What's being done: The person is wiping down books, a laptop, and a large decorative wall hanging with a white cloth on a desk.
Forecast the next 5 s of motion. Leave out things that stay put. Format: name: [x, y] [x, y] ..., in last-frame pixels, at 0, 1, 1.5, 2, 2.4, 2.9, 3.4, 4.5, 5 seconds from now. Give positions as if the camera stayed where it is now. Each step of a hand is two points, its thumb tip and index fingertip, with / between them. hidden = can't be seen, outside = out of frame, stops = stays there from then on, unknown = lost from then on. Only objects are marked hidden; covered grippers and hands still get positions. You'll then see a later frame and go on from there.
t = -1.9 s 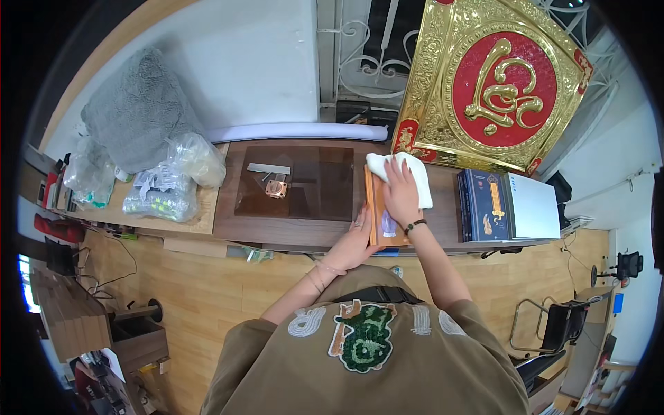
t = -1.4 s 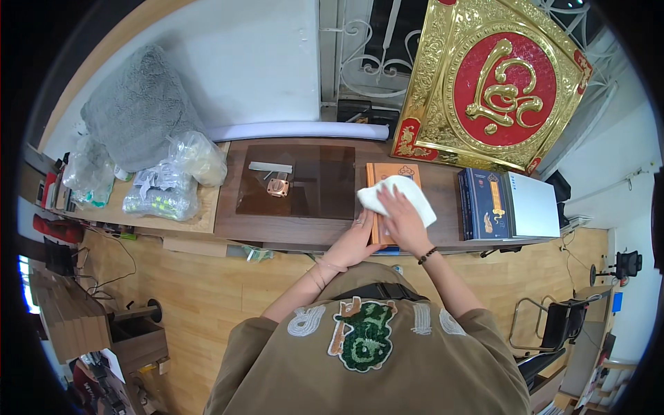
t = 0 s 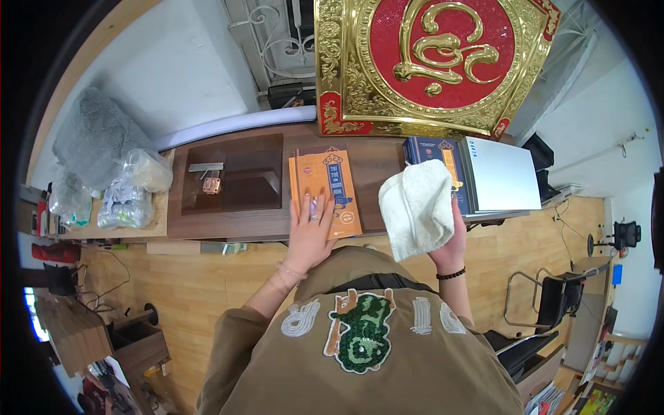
white cloth: [417, 207] [462, 131] [488, 148] [506, 157] [492, 192] [501, 181] [500, 170] [511, 174] [531, 147]
orange book: [325, 195] [398, 185] [405, 129] [442, 131] [431, 132] [432, 147] [424, 147] [464, 163] [436, 208]
left hand: [332, 239]/[331, 201] [365, 248]/[393, 198] [346, 220]/[383, 159] [454, 226]/[443, 199] [445, 232]/[436, 210] [448, 235]/[440, 209] [439, 245]/[433, 221] [450, 241]/[472, 226] [449, 280]/[448, 222]
right hand: [455, 200]/[433, 184] [463, 171]/[455, 137] [522, 153]/[499, 130] [497, 181]/[486, 150] [454, 239]/[456, 209] [475, 206]/[482, 167] [479, 180]/[479, 151] [506, 177]/[485, 150] [513, 176]/[510, 154]

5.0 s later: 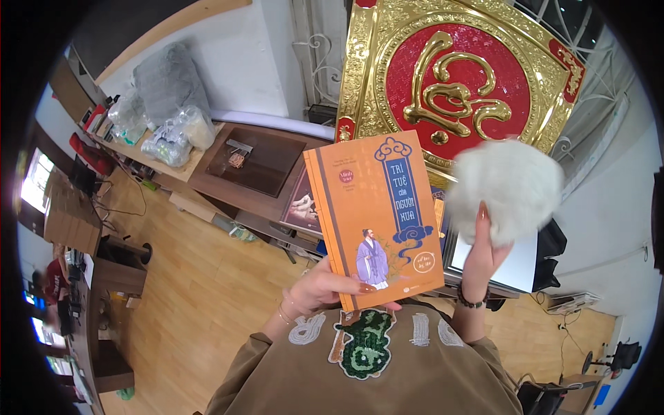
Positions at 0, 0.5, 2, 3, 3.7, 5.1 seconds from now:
white cloth: [505, 190] [358, 237] [357, 239] [390, 166] [405, 190] [365, 248]
orange book: [376, 220] [375, 196] [360, 197] [362, 223] [336, 199] [382, 204]
left hand: [361, 290]/[386, 239] [377, 296]/[391, 256] [350, 253]/[359, 213] [364, 296]/[371, 263] [288, 231]/[350, 204] [372, 270]/[372, 230]
right hand: [476, 217]/[480, 195] [368, 289]/[355, 232] [388, 265]/[381, 244] [393, 194]/[397, 153] [399, 236]/[398, 198] [386, 273]/[382, 239]

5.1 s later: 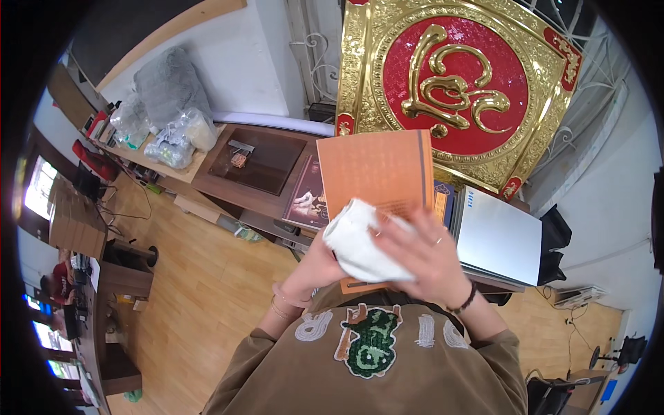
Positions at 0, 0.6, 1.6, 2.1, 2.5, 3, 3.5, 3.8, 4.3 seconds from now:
white cloth: [363, 241] [412, 257] [434, 204] [437, 210] [302, 211] [309, 195] [328, 182] [311, 192] [302, 185]
orange book: [378, 197] [415, 204] [423, 213] stops
left hand: [371, 263]/[370, 223] [399, 260]/[418, 205] [395, 254]/[398, 209] [381, 250]/[386, 211] [305, 238]/[305, 219] [299, 230]/[305, 214] [301, 231]/[307, 218] [301, 230]/[305, 218] [289, 239]/[295, 226]
right hand: [385, 266]/[379, 231] [408, 236]/[423, 204] [440, 227]/[442, 200] [439, 230]/[448, 202] [321, 233]/[301, 214] [316, 220]/[306, 197] [333, 205]/[330, 184] [312, 216]/[306, 195] [316, 203]/[309, 186]

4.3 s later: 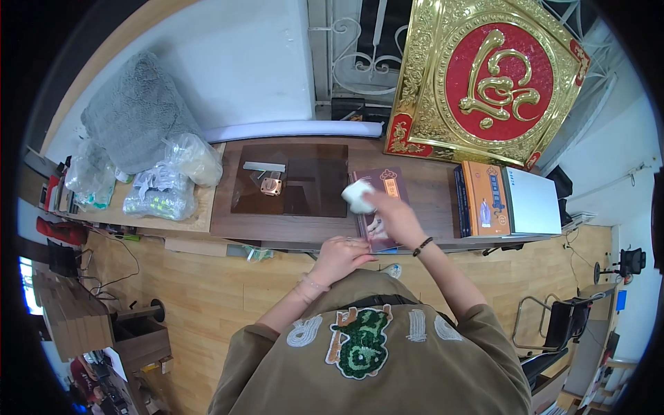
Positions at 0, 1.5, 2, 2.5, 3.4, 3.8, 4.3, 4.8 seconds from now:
white cloth: [359, 195] [443, 129] [439, 159] [433, 189] [334, 254] [408, 165] [447, 278] [482, 195]
maroon book: [380, 205] [416, 225] [397, 193] [370, 199] [348, 195] [357, 214] [384, 193] [457, 208]
left hand: [367, 257]/[366, 241] [383, 239]/[384, 218] [371, 220]/[365, 195] [298, 198]/[371, 196] [279, 230]/[330, 209] [311, 206]/[350, 198] [333, 190]/[356, 171] [435, 201]/[422, 172]
right hand: [381, 210]/[369, 195] [465, 205]/[439, 190] [425, 237]/[396, 216] [414, 216]/[422, 192] [371, 278]/[344, 268] [409, 213]/[418, 160] [449, 209]/[420, 179] [483, 222]/[464, 193]

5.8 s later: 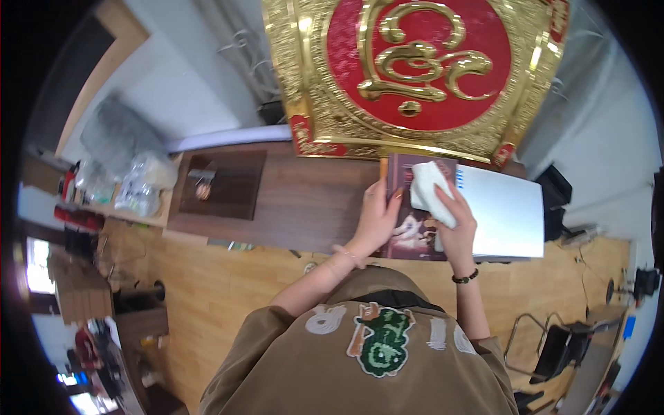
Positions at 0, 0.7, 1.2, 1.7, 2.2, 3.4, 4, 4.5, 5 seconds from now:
white cloth: [431, 191] [327, 192] [295, 163] [280, 174] [278, 228] [527, 262] [524, 264] [489, 206] [456, 203]
left hand: [400, 196]/[389, 177] [275, 210]/[272, 198] [260, 213]/[256, 196] [256, 216]/[256, 197] [257, 217]/[257, 195] [419, 231]/[419, 205] [460, 253]/[472, 220] [449, 254]/[458, 234] [447, 255]/[455, 236]
right hand: [435, 217]/[438, 187] [342, 212]/[332, 190] [306, 177]/[299, 162] [293, 198]/[278, 177] [295, 250]/[280, 224] [547, 242]/[546, 249] [534, 246]/[530, 250] [478, 234]/[487, 213] [473, 226]/[471, 205]

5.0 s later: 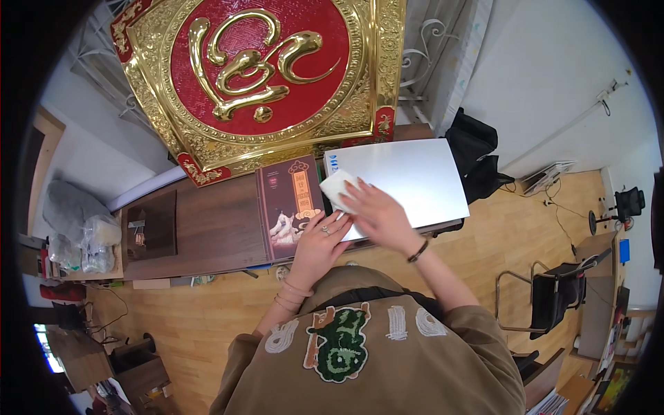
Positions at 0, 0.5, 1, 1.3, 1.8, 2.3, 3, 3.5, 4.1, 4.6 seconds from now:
white cloth: [338, 189] [365, 145] [432, 157] [361, 204] [379, 217] [360, 197] [412, 164] [433, 186] [477, 148] [439, 117]
silver laptop-like slab: [396, 187] [396, 187] [396, 187] [396, 187] [396, 187] [396, 187] [396, 187] [395, 192] [433, 191] [407, 172]
left hand: [347, 244]/[349, 222] [350, 244]/[352, 221] [347, 243]/[354, 221] [346, 245]/[353, 221] [351, 252]/[358, 226] [344, 244]/[349, 222] [358, 251]/[343, 206] [348, 245]/[340, 208] [382, 244]/[383, 220] [372, 198]/[360, 173]
right hand: [366, 207]/[355, 185] [369, 166]/[366, 147] [425, 174]/[435, 157] [383, 223]/[372, 202] [407, 203]/[408, 188] [361, 203]/[380, 171] [411, 164]/[413, 141] [439, 195]/[451, 167] [489, 149]/[482, 144] [449, 136]/[462, 117]

